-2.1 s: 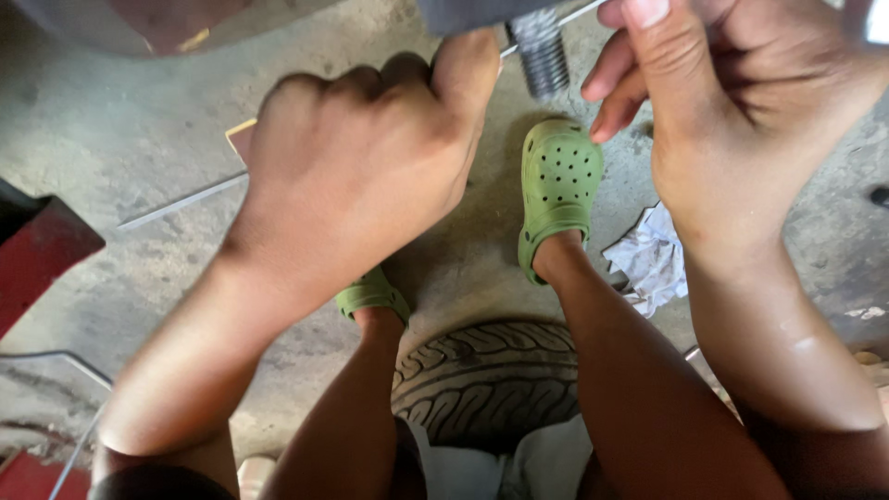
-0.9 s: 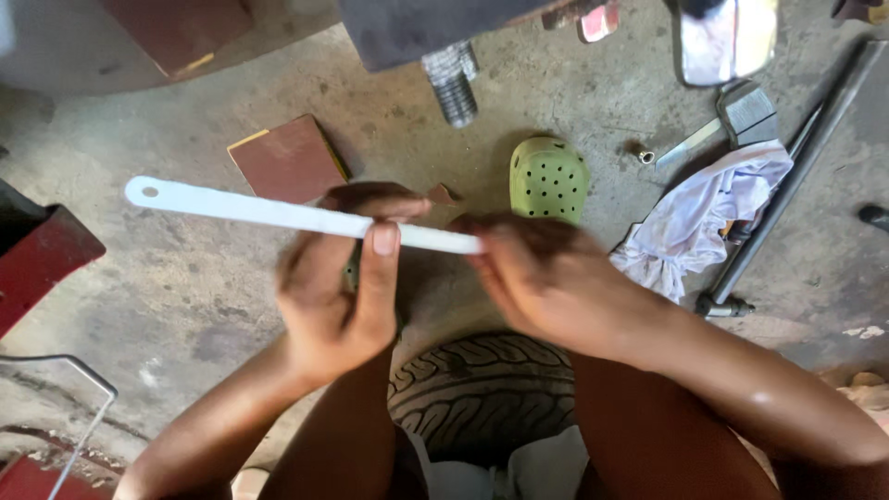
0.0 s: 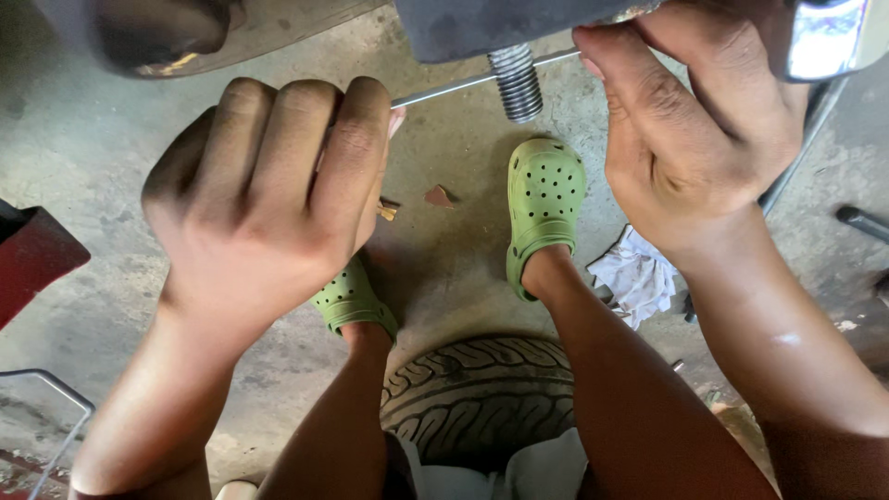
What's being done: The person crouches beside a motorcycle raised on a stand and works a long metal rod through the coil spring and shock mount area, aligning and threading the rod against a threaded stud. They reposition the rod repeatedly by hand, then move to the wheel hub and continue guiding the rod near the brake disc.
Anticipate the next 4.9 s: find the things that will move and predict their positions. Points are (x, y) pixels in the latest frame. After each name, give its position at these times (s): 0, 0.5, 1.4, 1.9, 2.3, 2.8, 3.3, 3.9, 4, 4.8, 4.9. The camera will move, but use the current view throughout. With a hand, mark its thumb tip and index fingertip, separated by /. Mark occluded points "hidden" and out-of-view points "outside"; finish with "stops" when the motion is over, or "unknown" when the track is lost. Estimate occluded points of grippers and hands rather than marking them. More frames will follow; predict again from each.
hacksaw blade: (458, 86) (459, 80) (486, 92) (454, 86) (467, 86) (524, 82) (445, 203) (478, 221) stops
brake disc and wheel hub with studs: (507, 21) (507, 21) (507, 21) (507, 21) (507, 21) (507, 21) (507, 21) (541, 11) (545, 10) outside outside
left hand: (363, 104)/(356, 98) (359, 112)/(365, 101) (397, 107)/(401, 89) (354, 125)/(353, 108) (360, 117)/(371, 106) (420, 108)/(429, 80) (392, 213)/(370, 221) (499, 96)/(514, 92) (489, 97)/(513, 89) (540, 119)/(555, 121) (505, 119)/(532, 127)
right hand: (617, 73)/(591, 40) (633, 57)/(605, 27) (688, 71)/(664, 27) (634, 66)/(592, 34) (669, 65)/(625, 20) (728, 41)/(710, 15) (548, 207)/(521, 186) (548, 227)/(538, 211) (548, 227)/(538, 211) (554, 233)/(548, 213) (553, 232)/(545, 213)

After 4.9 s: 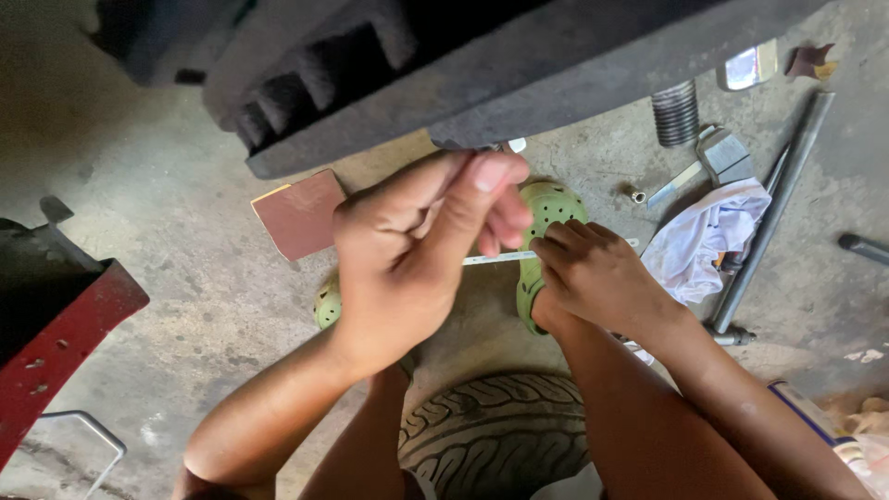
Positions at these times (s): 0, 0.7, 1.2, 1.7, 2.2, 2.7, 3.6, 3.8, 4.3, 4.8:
hacksaw blade: (486, 258) (381, 362) (475, 319) (401, 244) (405, 221) (425, 214) (409, 216) (392, 223) (318, 294) (269, 315)
brake disc and wheel hub with studs: (521, 62) (526, 65) (526, 65) (526, 65) (526, 65) (526, 65) (526, 65) (526, 65) (526, 65) (508, 81)
left hand: (486, 183)/(510, 187) (475, 403)/(442, 320) (399, 341)/(397, 321) (330, 293)/(295, 257) (329, 273)/(287, 245) (365, 275)/(324, 236) (332, 272)/(296, 243) (299, 275)/(280, 256) (227, 346)/(201, 329) (176, 343)/(156, 325)
right hand: (550, 269)/(541, 252) (540, 313)/(529, 291) (508, 315)/(518, 267) (574, 172)/(575, 156) (626, 139)/(597, 125) (642, 145)/(637, 107) (600, 142)/(578, 122) (589, 150)/(566, 128) (562, 193)/(591, 153) (488, 167)/(495, 154)

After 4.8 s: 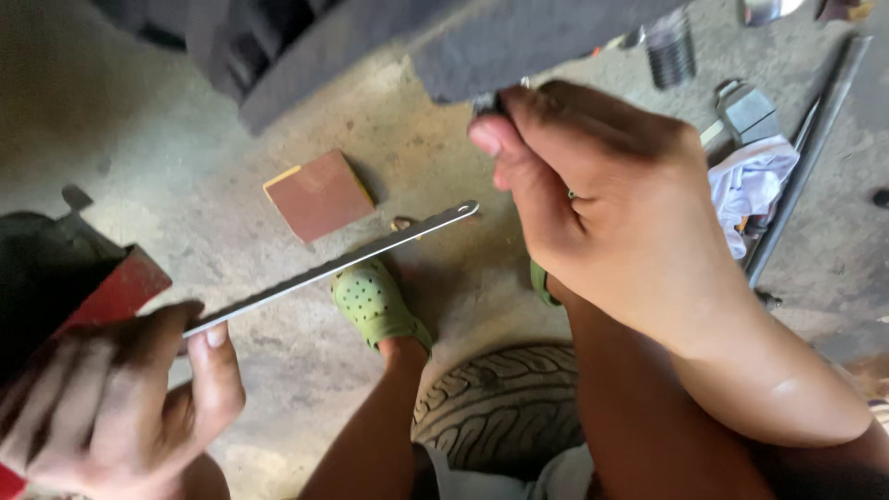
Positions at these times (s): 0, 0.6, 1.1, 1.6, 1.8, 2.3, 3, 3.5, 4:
hacksaw blade: (278, 289) (331, 241) (465, 160) (482, 114) (483, 111) (472, 118) (368, 221) (467, 123) (440, 141)
left hand: (192, 317)/(171, 301) (289, 254)/(275, 250) (424, 180)/(430, 147) (440, 146)/(448, 117) (434, 150)/(448, 114) (423, 127)/(420, 130) (349, 226)/(345, 222) (441, 130)/(430, 127) (415, 149)/(404, 154)
right hand: (479, 125)/(486, 112) (487, 137)/(471, 111) (671, 102)/(650, 119) (690, 38)/(658, 74) (680, 35)/(655, 67) (647, 26)/(615, 68) (446, 213)/(445, 215) (624, 70)/(591, 94) (577, 83)/(552, 101)

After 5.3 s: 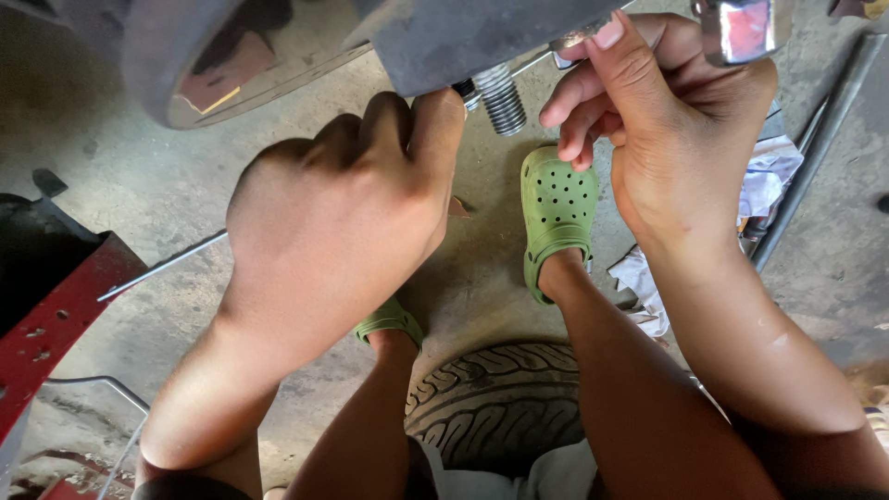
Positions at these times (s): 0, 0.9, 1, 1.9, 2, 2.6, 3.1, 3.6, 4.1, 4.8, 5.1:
hacksaw blade: (389, 146) (361, 162) (366, 165) (299, 223) (255, 246) (376, 274) (401, 146) (394, 138) (395, 140) (439, 116) (435, 119)
left hand: (408, 144)/(405, 133) (386, 148)/(385, 126) (364, 161)/(367, 153) (268, 255)/(268, 226) (231, 283)/(234, 241) (338, 291)/(336, 272) (377, 153)/(393, 130) (385, 149)/(409, 101) (386, 147)/(409, 95) (373, 145)/(403, 110) (386, 131)/(399, 117)
right hand: (614, 21)/(576, 64) (582, 49)/(556, 94) (571, 45)/(541, 104) (453, 137)/(435, 189) (408, 182)/(390, 224) (549, 186)/(506, 160) (625, 40)/(602, 44) (618, 20)/(613, 29) (628, 17)/(616, 39) (645, 40)/(612, 59) (633, 48)/(602, 67)

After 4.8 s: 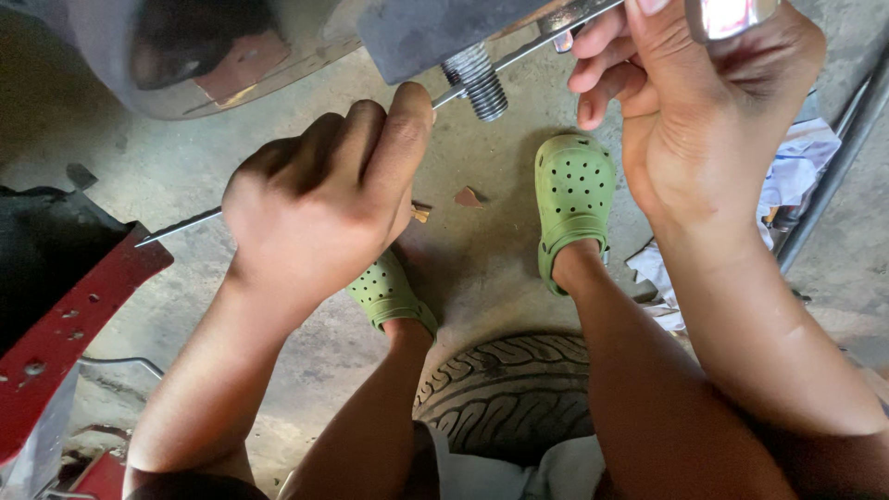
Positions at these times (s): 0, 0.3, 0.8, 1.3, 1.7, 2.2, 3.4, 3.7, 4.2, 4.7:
hacksaw blade: (438, 101) (434, 105) (397, 126) (348, 151) (385, 190) (381, 138) (392, 129) (425, 110) (349, 163) (403, 123)
left hand: (374, 133)/(401, 96) (387, 118)/(398, 103) (352, 131)/(372, 110) (308, 167)/(319, 156) (348, 196)/(356, 178) (369, 128)/(383, 98) (375, 139)/(398, 104) (373, 126)/(391, 105) (321, 161)/(322, 147) (375, 130)/(371, 115)
right hand: (651, 15)/(617, 37) (637, 25)/(606, 46) (596, 28)/(567, 29) (490, 75)/(487, 56) (554, 114)/(558, 82) (624, 2)/(608, 22) (631, 9)/(621, 37) (638, 25)/(614, 50) (533, 76)/(523, 58) (613, 38)/(587, 47)

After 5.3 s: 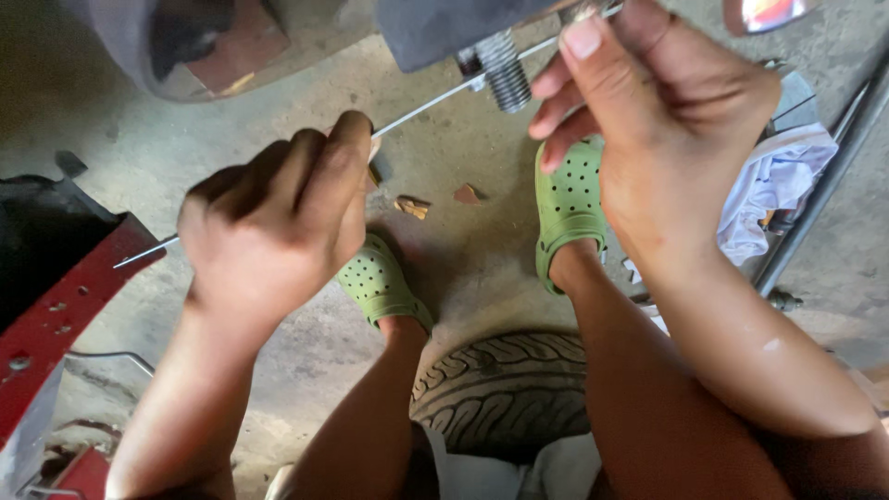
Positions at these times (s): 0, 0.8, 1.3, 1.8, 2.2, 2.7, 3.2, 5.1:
hacksaw blade: (382, 131) (390, 161) (416, 115) (418, 116) (372, 134) (345, 174) (402, 126) (184, 447)
left hand: (349, 142)/(360, 122) (354, 168)/(363, 140) (383, 130)/(387, 105) (384, 131)/(389, 111) (337, 141)/(345, 123) (312, 175)/(321, 154) (368, 134)/(375, 109) (196, 445)/(191, 438)
right hand: (591, 39)/(561, 48) (603, 87)/(582, 77) (664, 27)/(639, 47) (660, 16)/(638, 47) (575, 39)/(571, 54) (499, 103)/(488, 83) (645, 29)/(595, 63) unknown

